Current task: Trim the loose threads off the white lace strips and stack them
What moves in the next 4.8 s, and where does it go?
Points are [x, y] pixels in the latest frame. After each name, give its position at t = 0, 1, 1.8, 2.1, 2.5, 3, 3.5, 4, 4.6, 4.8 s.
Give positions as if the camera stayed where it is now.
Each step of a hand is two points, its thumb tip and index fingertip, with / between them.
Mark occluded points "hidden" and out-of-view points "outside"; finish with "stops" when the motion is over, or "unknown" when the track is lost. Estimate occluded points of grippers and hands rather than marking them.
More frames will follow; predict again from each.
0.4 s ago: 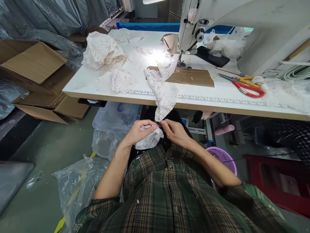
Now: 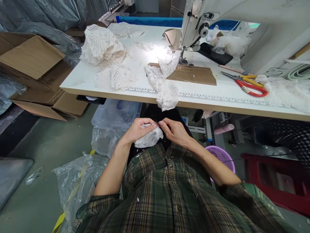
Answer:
blue thread snips: [176, 114] [225, 84] stops
white lace piece: [149, 137] [173, 137] [158, 137] [157, 138] [157, 138] [159, 138] [157, 138] [153, 138] [153, 136] [151, 136]
left hand: [159, 127]/[156, 131] [160, 135]/[158, 122] [160, 135]/[156, 134] [159, 136]/[156, 135] [161, 134]/[158, 134] [162, 133]/[155, 132] [160, 132]/[153, 120] [157, 131]/[150, 118] [155, 133]/[149, 119] [153, 136]/[149, 120]
right hand: [159, 124]/[160, 131] [174, 129]/[173, 129] [162, 138]/[161, 138] [163, 137]/[162, 138] [165, 136]/[164, 137] [163, 135]/[168, 133] [164, 134]/[162, 132] [161, 132]/[161, 132] [157, 131]/[157, 133] [156, 131]/[156, 133]

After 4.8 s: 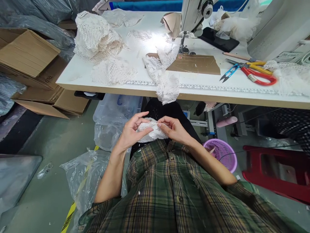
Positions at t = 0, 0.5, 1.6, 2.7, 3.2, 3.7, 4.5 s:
white lace piece: hidden [150, 124] [168, 116] [161, 129] stops
white lace piece: hidden [141, 131] [150, 131] [147, 134] stops
white lace piece: [152, 130] [163, 150] [155, 148] stops
left hand: [154, 130]/[149, 114] [157, 145]/[158, 146] [152, 123]/[152, 123] [159, 129]/[157, 128] [161, 127]/[155, 126] [160, 126]/[154, 114] [159, 124]/[155, 113]
right hand: [156, 125]/[156, 127] [162, 149]/[164, 147] [172, 116]/[173, 115] [164, 129]/[162, 129] [163, 129]/[165, 131] [163, 126]/[165, 121] [165, 125]/[163, 121]

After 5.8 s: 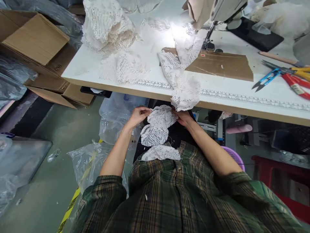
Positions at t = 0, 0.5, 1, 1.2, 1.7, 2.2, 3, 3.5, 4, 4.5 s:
white lace piece: [154, 135] [154, 135] [154, 135] [152, 135] [149, 139] [189, 124] [166, 145] [167, 148] [167, 156] [165, 148]
left hand: [154, 112]/[151, 113] [164, 103]/[162, 104] [152, 119]/[147, 122] [148, 131]/[144, 133] [142, 133]/[142, 133] [169, 146]/[170, 146] [167, 148]/[165, 141] [165, 148]/[164, 147] [161, 152]/[158, 151] [162, 147]/[154, 139]
right hand: [169, 111]/[173, 109] [167, 110]/[169, 108] [173, 112]/[175, 111] [176, 117]/[176, 116] [158, 133]/[155, 129] [197, 117]/[195, 117] [171, 139]/[172, 136] [171, 146]/[167, 148] [168, 157]/[166, 158] [169, 148]/[167, 148]

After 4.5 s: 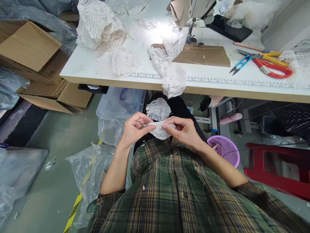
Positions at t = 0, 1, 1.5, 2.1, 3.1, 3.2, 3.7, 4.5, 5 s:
white lace piece: [160, 129] [159, 132] [155, 133] [159, 113] [162, 102] [161, 102] stops
white lace piece: [174, 80] [174, 80] [174, 80] [174, 80] [174, 80] [174, 80] [174, 80] [173, 98] [168, 126]
left hand: [157, 128]/[150, 123] [157, 128]/[152, 125] [155, 126]/[147, 116] [155, 122]/[153, 116] [154, 107]/[150, 111] [153, 107]/[150, 111] [161, 122]/[159, 122] [155, 104]/[156, 105] [165, 109]/[173, 112]
right hand: [163, 128]/[161, 128] [164, 128]/[160, 127] [164, 126]/[169, 124] [167, 110]/[167, 115] [167, 124]/[165, 125] [174, 120]/[171, 123] [212, 121]/[208, 117] [183, 116]/[180, 118] [180, 130]/[183, 135]

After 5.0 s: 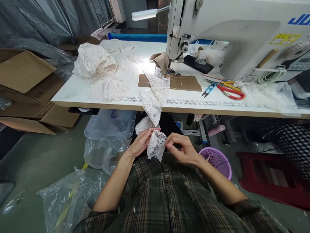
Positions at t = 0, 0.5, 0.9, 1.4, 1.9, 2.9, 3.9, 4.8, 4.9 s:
blue thread snips: [209, 89] [209, 89] [209, 89] [203, 92] [180, 124] [158, 133] [177, 137] [165, 118] [165, 119]
white lace piece: [156, 144] [158, 141] [156, 141] [154, 144] [153, 143] [152, 143] [148, 128] hidden hidden
white lace piece: [152, 107] [152, 107] [152, 107] [152, 107] [152, 107] [152, 107] [168, 131] [159, 127] [158, 127]
left hand: [153, 129]/[161, 130] [155, 131]/[160, 126] [157, 137]/[154, 134] [157, 138]/[156, 136] [157, 137]/[157, 137] [155, 136]/[154, 139] [161, 120]/[166, 121] [162, 122]/[162, 123] [162, 122]/[162, 124]
right hand: [167, 147]/[170, 152] [155, 141]/[156, 137] [165, 141]/[167, 138] [203, 95]/[203, 93] [179, 125]/[175, 122] [159, 132]/[159, 137] [170, 137]/[173, 143] [165, 117]/[166, 124] [165, 118]/[165, 125]

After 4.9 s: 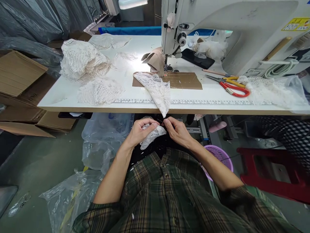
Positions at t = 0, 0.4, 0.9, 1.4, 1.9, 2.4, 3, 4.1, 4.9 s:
blue thread snips: [162, 121] [178, 116] [210, 76] stops
white lace piece: hidden hidden hidden [143, 151] [150, 152] [151, 156] [153, 156] [149, 154] [149, 152]
white lace piece: [154, 135] [154, 140] [156, 147] [165, 142] [168, 130] hidden hidden hidden hidden
left hand: [159, 126]/[159, 127] [161, 131]/[160, 132] [160, 139]/[156, 137] [146, 143]/[143, 137] [151, 143]/[147, 143] [154, 150]/[153, 145] [153, 155]/[150, 155] [149, 148]/[144, 146] [149, 146]/[141, 135]
right hand: [163, 121]/[163, 128] [179, 113]/[176, 118] [161, 141]/[158, 138] [168, 134]/[169, 137] [170, 130]/[166, 132] [157, 148]/[159, 149] [157, 159]/[158, 157] [155, 148]/[159, 148] [158, 149]/[158, 144]

